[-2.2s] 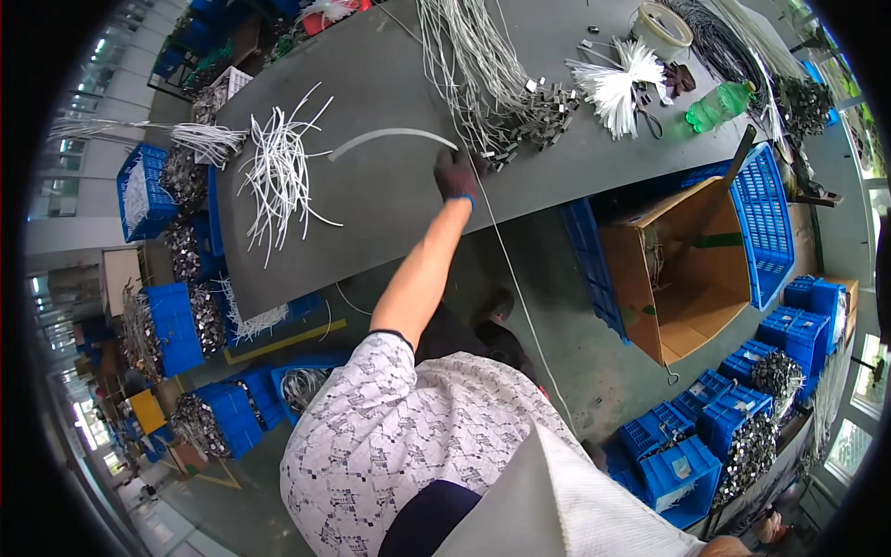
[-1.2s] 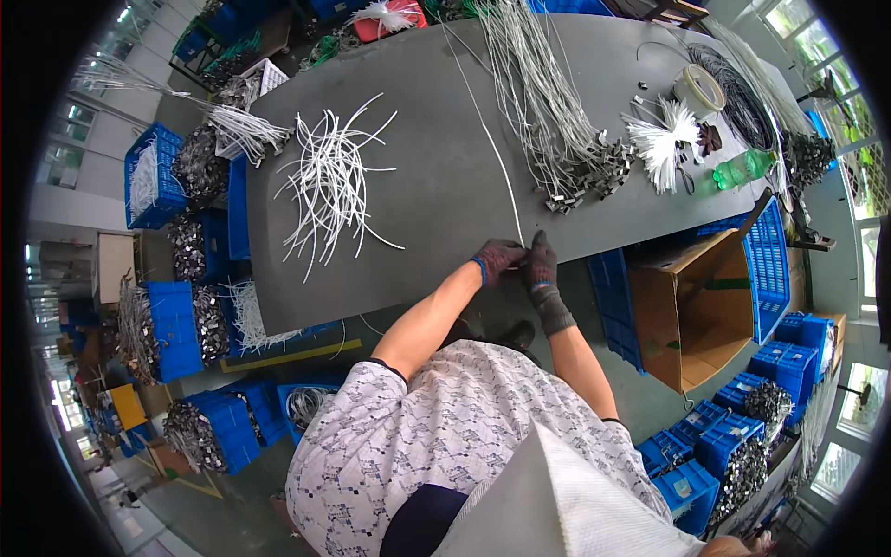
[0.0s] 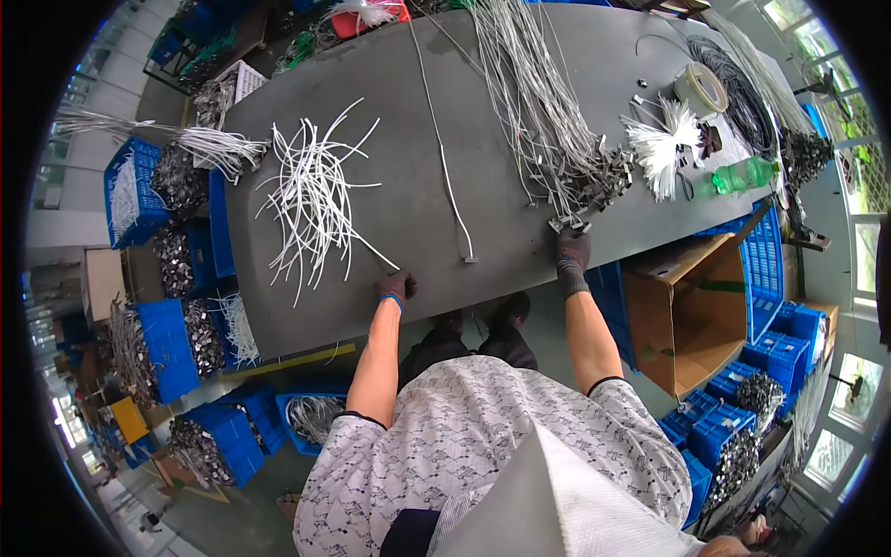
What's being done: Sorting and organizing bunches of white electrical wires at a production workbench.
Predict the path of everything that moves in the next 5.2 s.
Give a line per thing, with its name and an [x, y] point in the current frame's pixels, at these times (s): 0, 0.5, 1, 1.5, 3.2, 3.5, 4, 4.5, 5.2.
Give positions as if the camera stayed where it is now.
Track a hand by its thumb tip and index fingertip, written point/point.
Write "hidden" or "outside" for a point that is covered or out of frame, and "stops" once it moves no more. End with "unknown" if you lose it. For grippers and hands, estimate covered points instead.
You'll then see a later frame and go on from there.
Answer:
white sleeve tube: [362, 241] [376, 232] [569, 195] [530, 145] [505, 205] [510, 219] [439, 190] [454, 219] [475, 187]
long wire with metal end piece: [540, 160] [563, 209] [565, 203] [566, 313] [516, 253] [471, 158] [405, 149] [419, 172] [449, 144]
left hand: [411, 267]/[414, 270] [431, 253]/[433, 255] [574, 247]/[572, 250] [523, 200]/[515, 198] [527, 246]/[527, 251] [540, 269]/[538, 274] [496, 238]/[497, 246] [423, 242]/[425, 244] [353, 268]/[346, 270]
right hand: [569, 233]/[582, 229] [574, 291]/[574, 289] [584, 269]/[579, 273] [619, 438]/[619, 437] [579, 364]/[577, 359] [555, 284]/[544, 285] [508, 241]/[497, 247] [506, 246]/[493, 257] [503, 235]/[508, 231]

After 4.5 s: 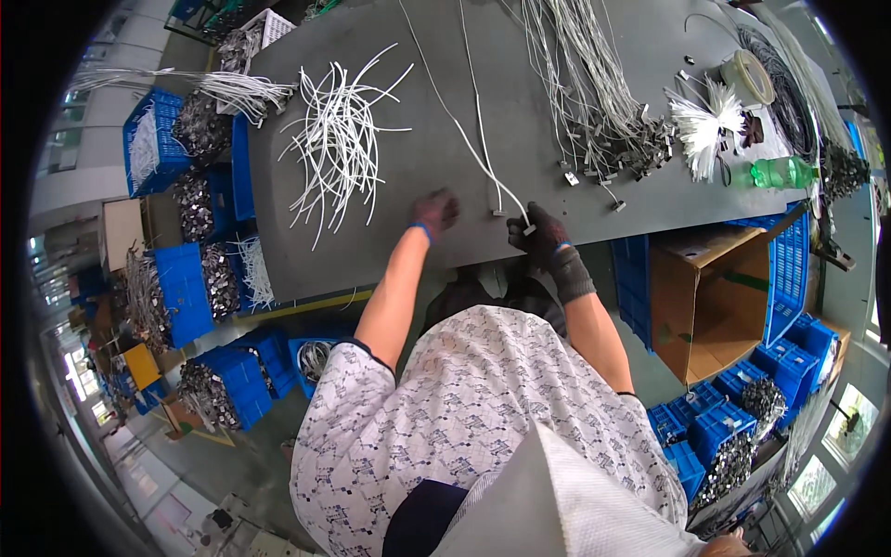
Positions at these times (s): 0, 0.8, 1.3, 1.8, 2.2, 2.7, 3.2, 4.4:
white sleeve tube: [487, 170] [511, 141] [503, 143] stops
long wire with metal end piece: [454, 120] [487, 96] [486, 88] stops
white sleeve tube: hidden hidden [376, 169] [435, 163] [552, 199] [470, 71] [508, 145] [510, 137]
long wire with metal end piece: hidden hidden [573, 116] [596, 196] [592, 263] [571, 267] [548, 241] [486, 84]
left hand: [452, 191]/[454, 194] [378, 213]/[370, 214] [388, 220]/[383, 221] [465, 206]/[467, 204] [601, 241]/[599, 240] [568, 138]/[560, 137] [547, 208]/[545, 218] [369, 209]/[361, 208]
right hand: [538, 203]/[523, 213] [536, 191]/[541, 188] [605, 197]/[617, 188] [585, 349]/[587, 345] [596, 451]/[596, 449] [595, 430]/[595, 427] [583, 397]/[583, 393] [577, 170]/[584, 176]

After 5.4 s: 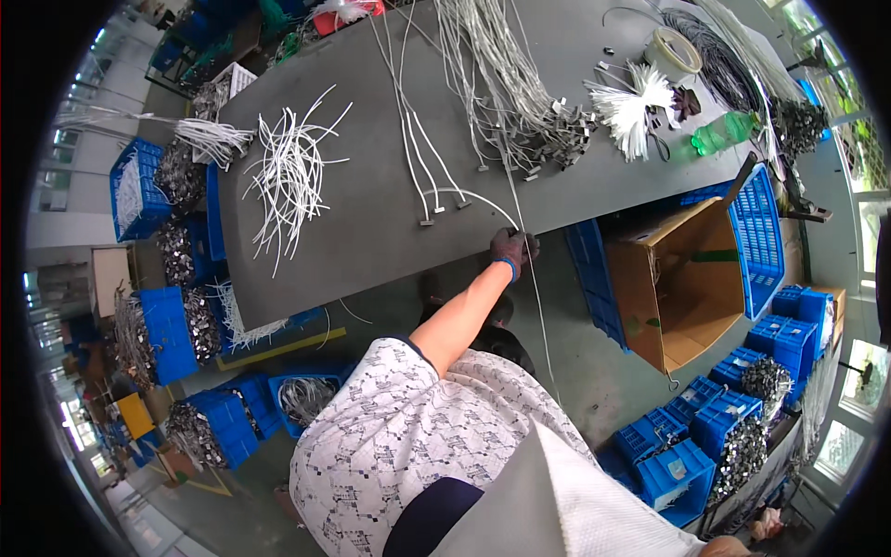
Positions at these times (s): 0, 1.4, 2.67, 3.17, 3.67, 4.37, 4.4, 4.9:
white sleeve tube: [471, 194] [334, 108] [402, 164] [418, 164] stops
long wire with metal end piece: [529, 258] [473, 252] [383, 119] [399, 118] stops
white sleeve tube: hidden hidden hidden hidden [309, 219] [443, 191] [441, 188] [423, 95]
long wire with metal end piece: hidden hidden hidden [468, 118] [468, 123] [527, 254] [519, 258] [534, 282]
left hand: [520, 232]/[518, 231] [399, 136]/[397, 136] [431, 208]/[433, 215] [299, 264]/[287, 263] [331, 259]/[326, 262] [480, 232]/[483, 230] [485, 235]/[486, 233] [474, 147]/[473, 152]
right hand: [566, 442]/[567, 437] [577, 417]/[579, 417] [452, 198]/[440, 212] [515, 223]/[523, 210] [485, 186]/[489, 193] [579, 412]/[577, 408] [579, 414]/[576, 409] [600, 443]/[599, 438]

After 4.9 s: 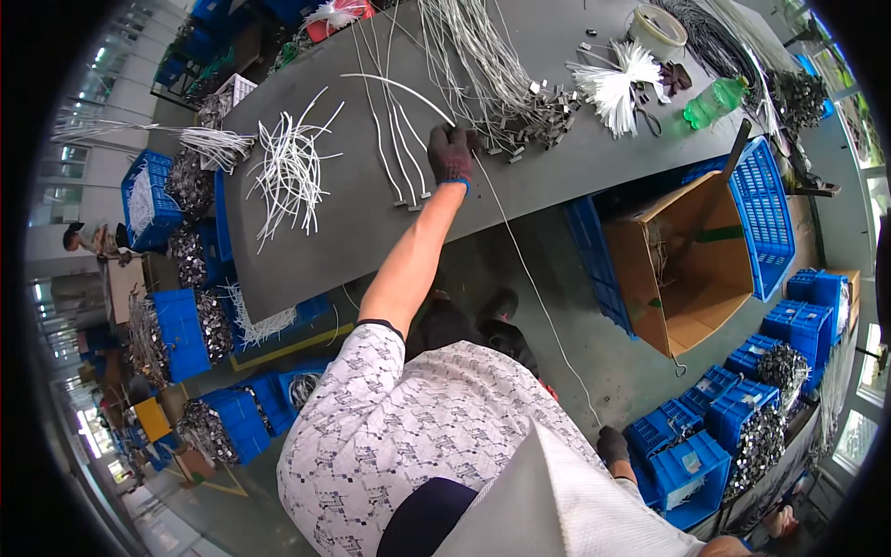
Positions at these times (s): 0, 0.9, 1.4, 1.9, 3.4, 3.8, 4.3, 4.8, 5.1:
white sleeve tube: [404, 88] [331, 106] [431, 169] [419, 152] [404, 167] stops
long wire with metal end piece: [522, 262] [470, 243] [453, 202] [392, 114] [390, 124] stops
white sleeve tube: hidden hidden hidden hidden [332, 206] [460, 194] [464, 201] [432, 114] [388, 106]
long wire with metal end piece: hidden hidden hidden hidden [500, 145] [505, 163] [537, 270] [529, 271] [518, 257]
left hand: [453, 131]/[452, 136] [395, 129]/[392, 128] [460, 202]/[461, 211] [437, 200]/[439, 208] [363, 226]/[368, 230] [497, 231]/[498, 235] [519, 211]/[521, 214] [479, 150]/[477, 158] [439, 121]/[439, 125]
right hand: [604, 435]/[603, 431] [575, 400]/[573, 395] [520, 309]/[521, 301] [438, 194]/[445, 189] [488, 242]/[492, 239] [516, 222]/[522, 222] [578, 426]/[580, 427] [584, 455]/[586, 456] [585, 424]/[588, 423]

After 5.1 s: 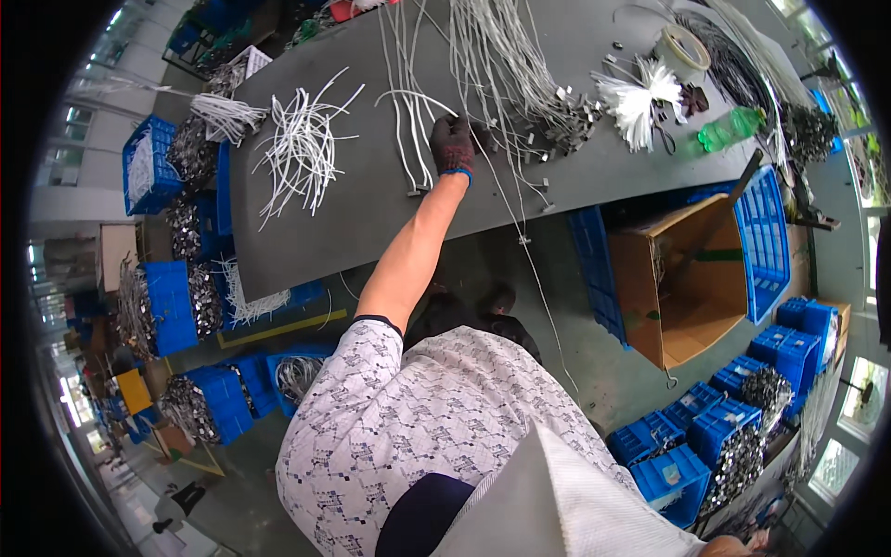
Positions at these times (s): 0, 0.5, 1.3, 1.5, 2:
white sleeve tube: [415, 95] [448, 128] [447, 139] [447, 136] [453, 147]
long wire with metal end piece: [529, 259] [502, 234] [432, 92] [434, 93] [431, 103]
left hand: [469, 115]/[468, 120] [479, 194]/[476, 188] [451, 199]/[453, 203] [448, 181]/[451, 186] [334, 202]/[323, 198]
right hand: [577, 431]/[579, 430] [564, 390]/[568, 386] [464, 177]/[454, 195] [455, 169]/[454, 189] [524, 235]/[543, 226]

